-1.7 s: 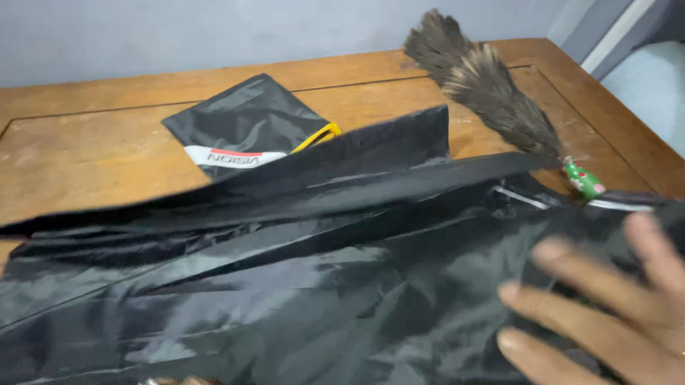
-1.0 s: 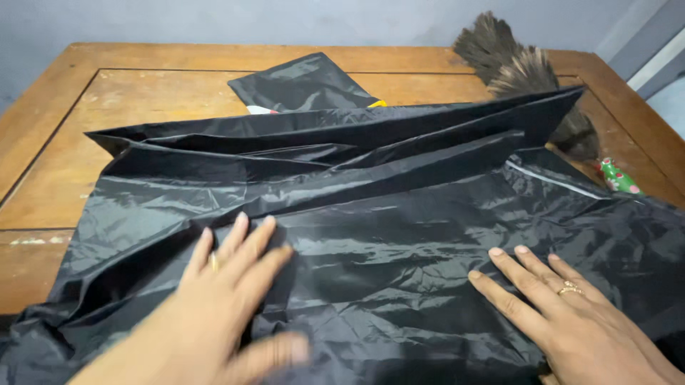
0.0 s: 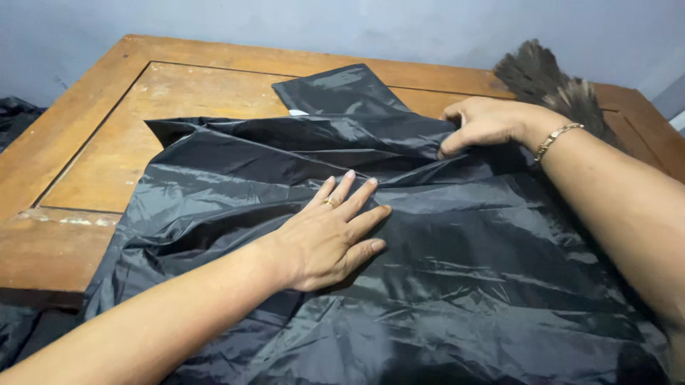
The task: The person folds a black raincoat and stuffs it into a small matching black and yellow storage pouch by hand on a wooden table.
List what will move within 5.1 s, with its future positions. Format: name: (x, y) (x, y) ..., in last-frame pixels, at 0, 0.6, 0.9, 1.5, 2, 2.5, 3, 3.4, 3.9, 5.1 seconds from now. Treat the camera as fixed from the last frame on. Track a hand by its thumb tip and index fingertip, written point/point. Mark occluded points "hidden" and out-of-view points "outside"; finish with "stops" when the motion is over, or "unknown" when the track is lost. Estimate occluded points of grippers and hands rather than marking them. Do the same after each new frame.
black raincoat: (391, 262) (400, 269) (404, 287) (397, 289) (388, 282) (389, 277) (388, 278) (387, 280) (394, 285) (396, 281)
left hand: (381, 251)/(389, 215) (327, 205)/(310, 201) (320, 201)/(295, 184) (131, 276)/(117, 246) (180, 235)/(154, 241) (194, 212)/(170, 174) (155, 216)/(165, 168) (173, 243)/(156, 230) (332, 169)/(308, 162) (353, 293)/(359, 224)
right hand: (445, 160)/(442, 141) (498, 193)/(510, 189) (509, 260)/(493, 257) (525, 289)/(501, 265) (527, 225)/(509, 219) (537, 239)/(515, 232) (522, 271)/(497, 257) (508, 267)/(497, 263) (489, 259)/(510, 276) (577, 328)/(569, 283)

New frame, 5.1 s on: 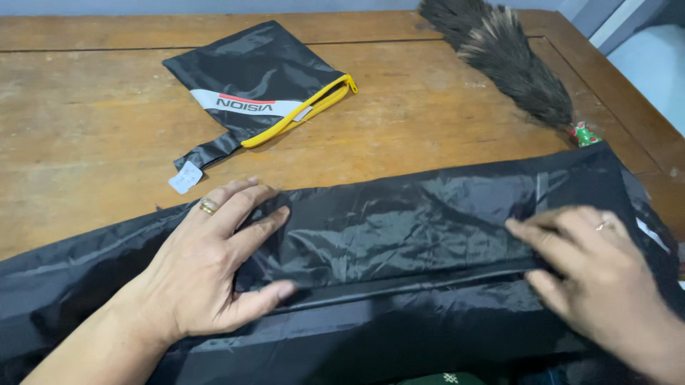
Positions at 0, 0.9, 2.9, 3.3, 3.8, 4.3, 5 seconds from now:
black raincoat: (342, 267) (336, 274) (292, 214) (286, 227) (324, 213) (291, 222) (292, 233)
left hand: (293, 296)/(288, 217) (209, 315)/(183, 229) (16, 303)/(6, 298) (2, 301)/outside (244, 267)/(263, 165) (267, 253)/(273, 233) (208, 303)/(198, 260)
right hand: (525, 270)/(513, 228) (505, 269)/(498, 185) (523, 145)/(528, 132) (504, 164)/(506, 165) (512, 154)/(502, 169) (483, 230)/(460, 135) (461, 237)/(381, 203)

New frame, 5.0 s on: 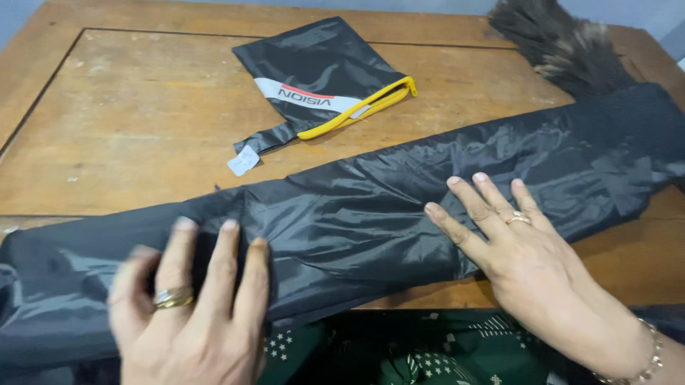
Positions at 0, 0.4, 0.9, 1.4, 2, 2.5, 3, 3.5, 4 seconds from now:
black raincoat: (342, 233) (371, 228) (377, 234) (376, 225) (382, 225) (365, 227) (363, 228) (363, 228) (358, 236)
left hand: (259, 290)/(256, 248) (52, 336)/(41, 279) outside/(108, 312) outside (392, 248)/(359, 187) (385, 253)/(354, 195) (384, 255)/(353, 196) (393, 260)/(355, 196) (398, 261)/(357, 196)
right hand: (512, 262)/(433, 215) (508, 254)/(431, 215) (527, 264)/(441, 213) (512, 256)/(435, 212) (454, 271)/(448, 177) (425, 239)/(430, 165) (529, 178)/(536, 137) (512, 156)/(529, 109) (504, 163)/(527, 110)

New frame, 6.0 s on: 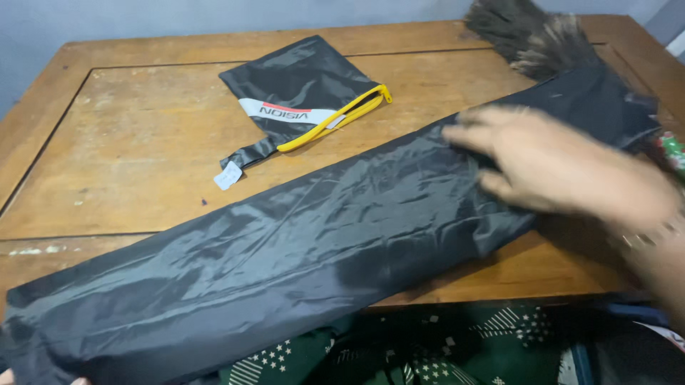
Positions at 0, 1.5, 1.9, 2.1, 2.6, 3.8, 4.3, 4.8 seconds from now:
black raincoat: (326, 237) (337, 243) (346, 257) (357, 252) (362, 251) (357, 256) (368, 255) (358, 251)
right hand: (483, 185)/(441, 137) (581, 263)/(560, 256) (584, 301)/(574, 235) (569, 341)/(605, 213) (518, 279)/(536, 189) (468, 181)/(506, 210) (420, 244)/(429, 174) (568, 189)/(577, 159)

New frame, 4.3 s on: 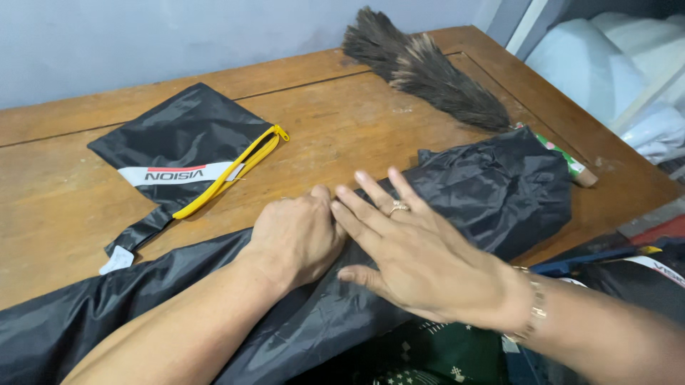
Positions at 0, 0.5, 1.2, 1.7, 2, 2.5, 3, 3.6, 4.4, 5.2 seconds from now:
black raincoat: (294, 305) (288, 298) (286, 301) (282, 277) (295, 260) (300, 248) (222, 296) (225, 304) (244, 295) (255, 280)
left hand: (344, 213)/(323, 220) (354, 207)/(319, 228) (361, 193)/(318, 225) (342, 168)/(299, 206) (363, 174)/(323, 185) (449, 210)/(455, 193) (389, 115)/(419, 125) (382, 147)/(397, 173) (370, 205)/(384, 195) (359, 159)/(354, 158)
right hand: (338, 282)/(331, 210) (458, 189)/(460, 160) (513, 327)/(479, 293) (445, 220)/(458, 179) (455, 216)/(489, 178) (470, 225)/(503, 187) (474, 277)/(430, 226) (352, 326)/(378, 266) (389, 177)/(365, 175) (316, 231)/(314, 217)

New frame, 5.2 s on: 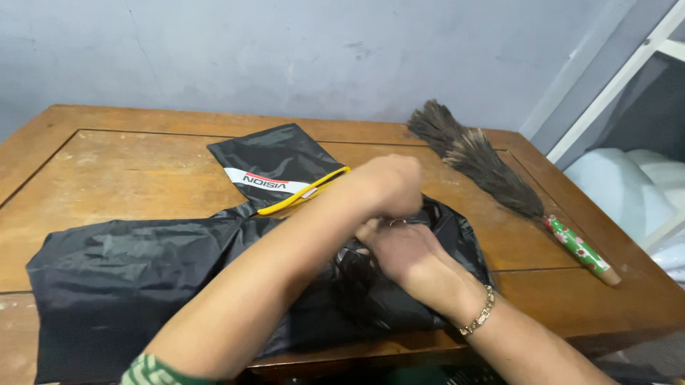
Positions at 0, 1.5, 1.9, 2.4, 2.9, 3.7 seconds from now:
black raincoat: (300, 283) (312, 279) (313, 299) (337, 280) (372, 291) (384, 294)
left hand: (412, 205)/(406, 205) (197, 328)/(165, 292) outside/(166, 367) (293, 326)/(243, 275) (341, 198)/(360, 184) (416, 276)/(430, 235)
right hand: (360, 256)/(360, 245) (388, 318)/(374, 262) (401, 289)/(385, 262) (450, 281)/(421, 257) (425, 270)/(403, 247) (410, 275)/(413, 261)

